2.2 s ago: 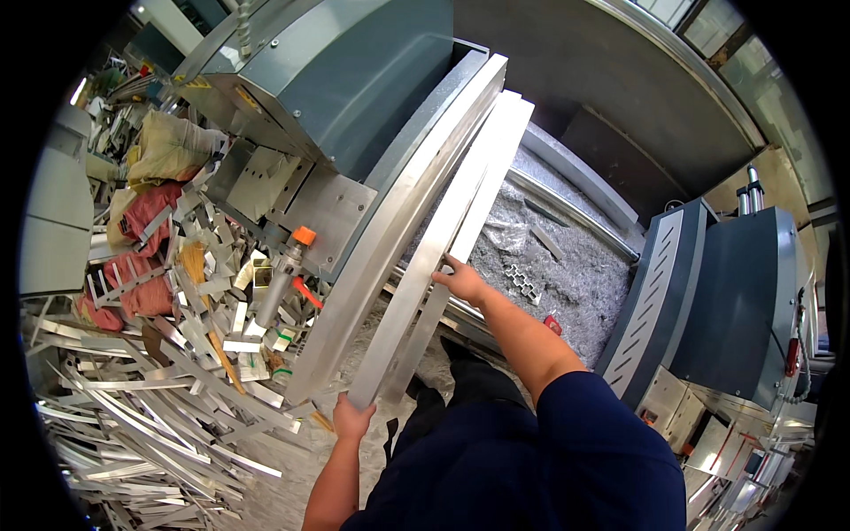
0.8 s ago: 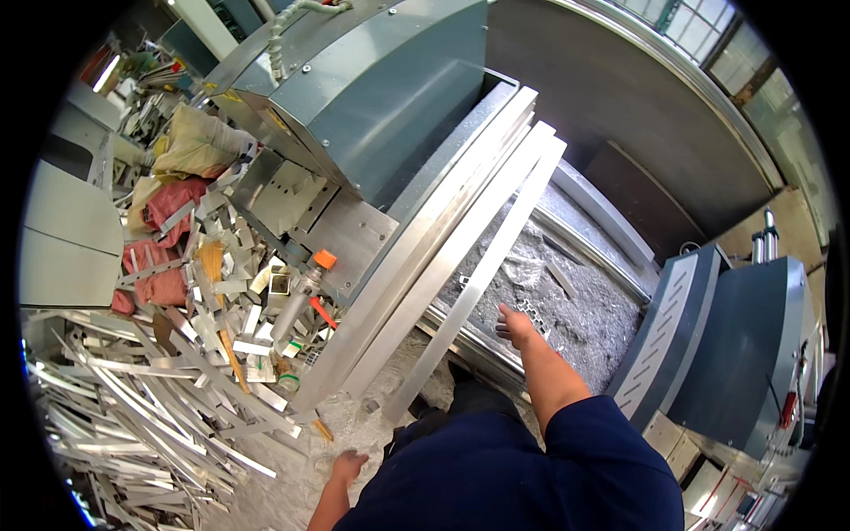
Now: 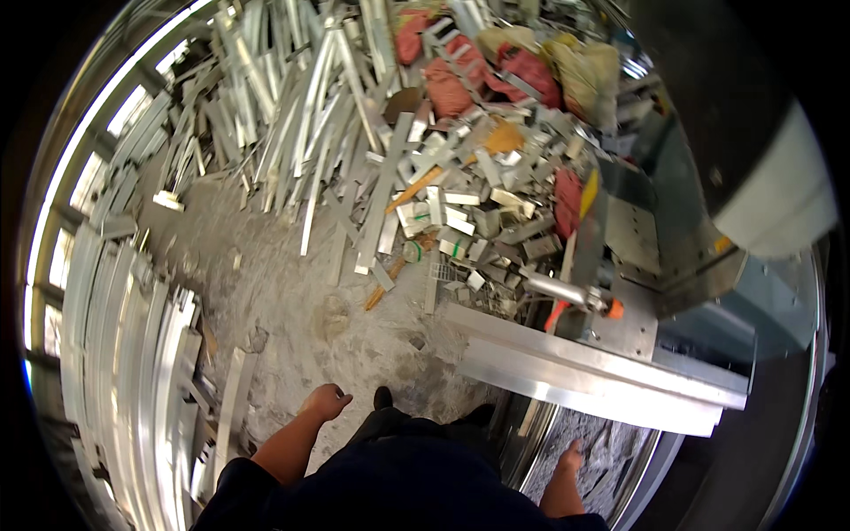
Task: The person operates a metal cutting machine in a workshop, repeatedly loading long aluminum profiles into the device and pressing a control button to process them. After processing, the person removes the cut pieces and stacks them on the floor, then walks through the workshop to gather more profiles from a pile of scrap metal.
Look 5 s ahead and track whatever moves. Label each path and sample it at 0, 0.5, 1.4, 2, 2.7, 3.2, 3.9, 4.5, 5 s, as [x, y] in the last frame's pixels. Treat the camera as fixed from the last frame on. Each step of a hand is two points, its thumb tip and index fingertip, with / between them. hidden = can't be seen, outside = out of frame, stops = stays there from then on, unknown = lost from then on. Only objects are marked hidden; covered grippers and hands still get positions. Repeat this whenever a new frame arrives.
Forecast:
left hand: [349, 401]/[339, 396] [312, 409]/[307, 416] [250, 413]/[252, 421] [211, 356]/[213, 365] [184, 303]/[186, 308] [171, 282]/[173, 288] [162, 271]/[163, 277] [165, 248]/[168, 252] [150, 243]/[153, 248]
right hand: [576, 437]/[572, 450] [515, 414]/[518, 419] [327, 253]/[337, 257] [270, 240]/[282, 240] [241, 216]/[249, 218] [214, 200]/[219, 201] [201, 189]/[206, 190] [185, 180]/[188, 180] [172, 183]/[176, 182]

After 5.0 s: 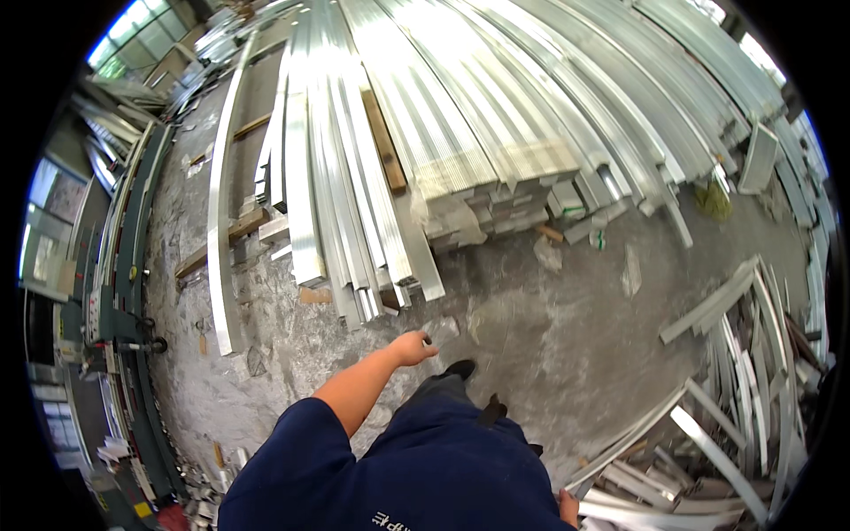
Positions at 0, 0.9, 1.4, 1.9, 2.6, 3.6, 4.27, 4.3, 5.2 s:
left hand: [434, 351]/[424, 345] [411, 457]/[405, 462] [413, 402]/[406, 409] [411, 418]/[405, 427] [417, 438]/[402, 440] [576, 273]/[565, 273] [673, 235]/[663, 230] [676, 234]/[665, 229] [745, 195]/[741, 193]
right hand: [560, 489]/[559, 488] [596, 406]/[594, 405] [607, 410]/[605, 411] [606, 422]/[603, 424] [606, 432]/[602, 433] [656, 423]/[649, 426] [684, 394]/[680, 400] [694, 386]/[689, 391] [752, 316]/[748, 322]

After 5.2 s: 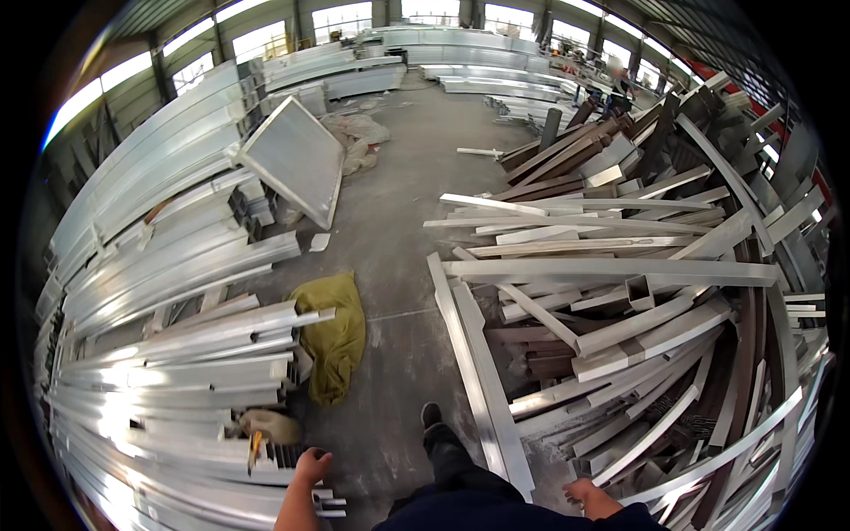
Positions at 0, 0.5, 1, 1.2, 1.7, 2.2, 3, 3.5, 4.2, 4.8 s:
left hand: [331, 462]/[324, 460] [319, 387]/[315, 393] [304, 236]/[302, 242] [318, 197]/[316, 201] [339, 180]/[335, 186] [356, 126]/[354, 129] [402, 103]/[400, 105] [435, 88]/[433, 90] [478, 94]/[476, 94] [549, 95]/[548, 97]
right hand: [558, 488]/[562, 492] [457, 277]/[462, 280] [456, 255]/[463, 266] [450, 232]/[455, 241] [432, 145]/[436, 150] [438, 149]/[440, 155] [457, 112]/[460, 118] [460, 113]/[458, 116] [514, 100]/[514, 104] [539, 110]/[538, 113]

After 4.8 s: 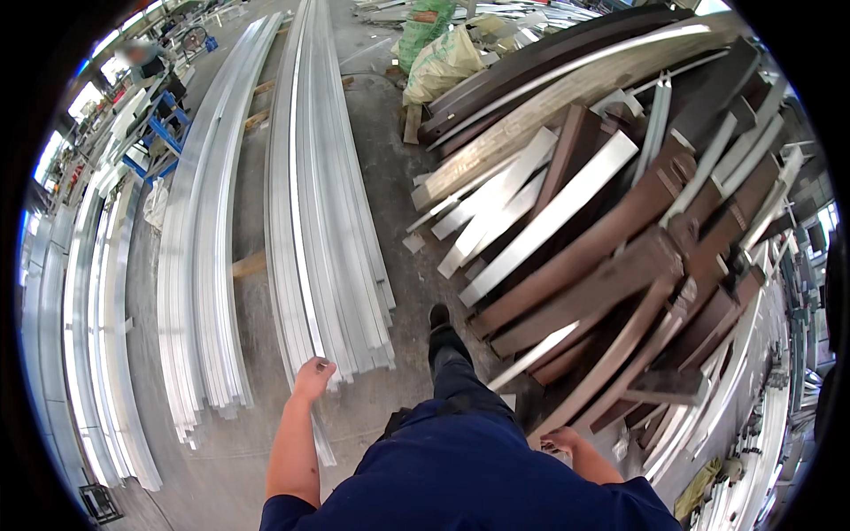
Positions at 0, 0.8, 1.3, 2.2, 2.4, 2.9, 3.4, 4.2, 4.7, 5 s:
left hand: [334, 366]/[328, 366] [316, 255]/[310, 268] [320, 87]/[314, 95] [311, 67]/[308, 72] [312, 53]/[310, 58] [327, 9]/[325, 12] [320, 21]/[317, 24] outside stops
right hand: [542, 434]/[542, 436] [490, 162]/[491, 171] [455, 110]/[457, 118] [394, 23]/[396, 27] [394, 22]/[398, 26] [391, 28]/[395, 30] [391, 6]/[393, 9] outside/[376, 2] outside outside

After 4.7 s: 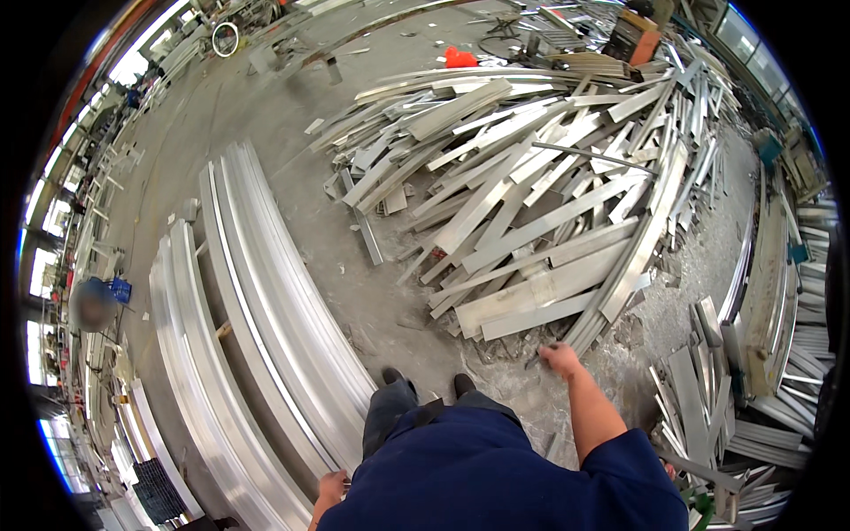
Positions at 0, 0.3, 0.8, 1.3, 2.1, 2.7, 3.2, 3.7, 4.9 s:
rectangular aluminum tube: [402, 174] [402, 174] [402, 174] [402, 174] [402, 174] [389, 135] [363, 150] [316, 167] [335, 167]
left hand: [351, 476]/[351, 477] [316, 412]/[315, 419] [251, 247]/[251, 253] [266, 220]/[265, 224] [295, 206]/[301, 198] [301, 209]/[306, 200] [298, 194]/[294, 195] [318, 135]/[327, 148] [283, 153]/[278, 157]
right hand: [541, 352]/[543, 355] [510, 312]/[513, 316] [433, 267]/[440, 274] [394, 205]/[401, 212] [364, 205]/[380, 216] [345, 176]/[349, 188] [292, 251]/[321, 258] [319, 282]/[354, 248] [294, 189]/[318, 194]

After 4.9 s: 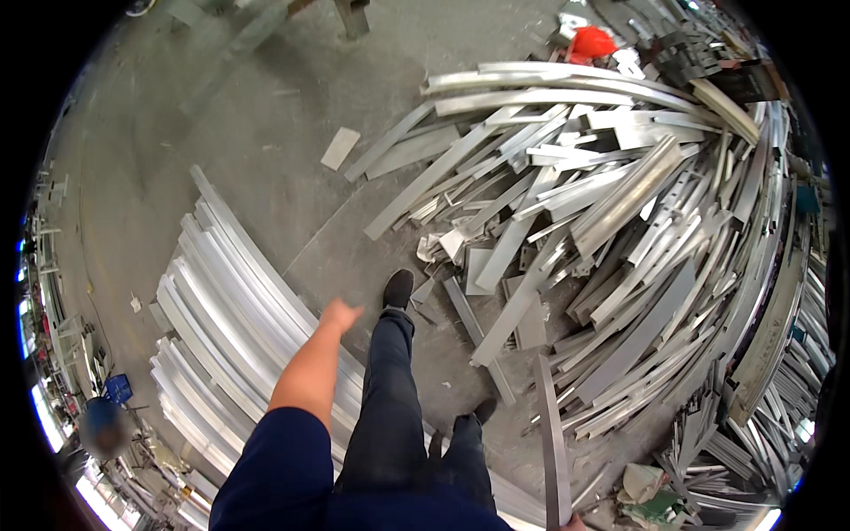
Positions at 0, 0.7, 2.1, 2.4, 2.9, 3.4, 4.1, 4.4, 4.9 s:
rectangular aluminum tube: [554, 445] [547, 367] [604, 513] [570, 526] [578, 518] outside outside outside [581, 517]
rectangular aluminum tube: [436, 173] [449, 143] [475, 327] [480, 438] [537, 462] [634, 500] outside outside [596, 508]
left hand: [361, 312]/[338, 303] [392, 243]/[378, 222] [348, 444]/[339, 426] [358, 510]/[342, 491] outside outside outside outside [582, 523]/[563, 513]
right hand: outside/[566, 517] [563, 486]/[583, 475] [582, 494]/[588, 485] [554, 514]/[559, 505] outside/[543, 528] outside outside outside outside/[565, 519]

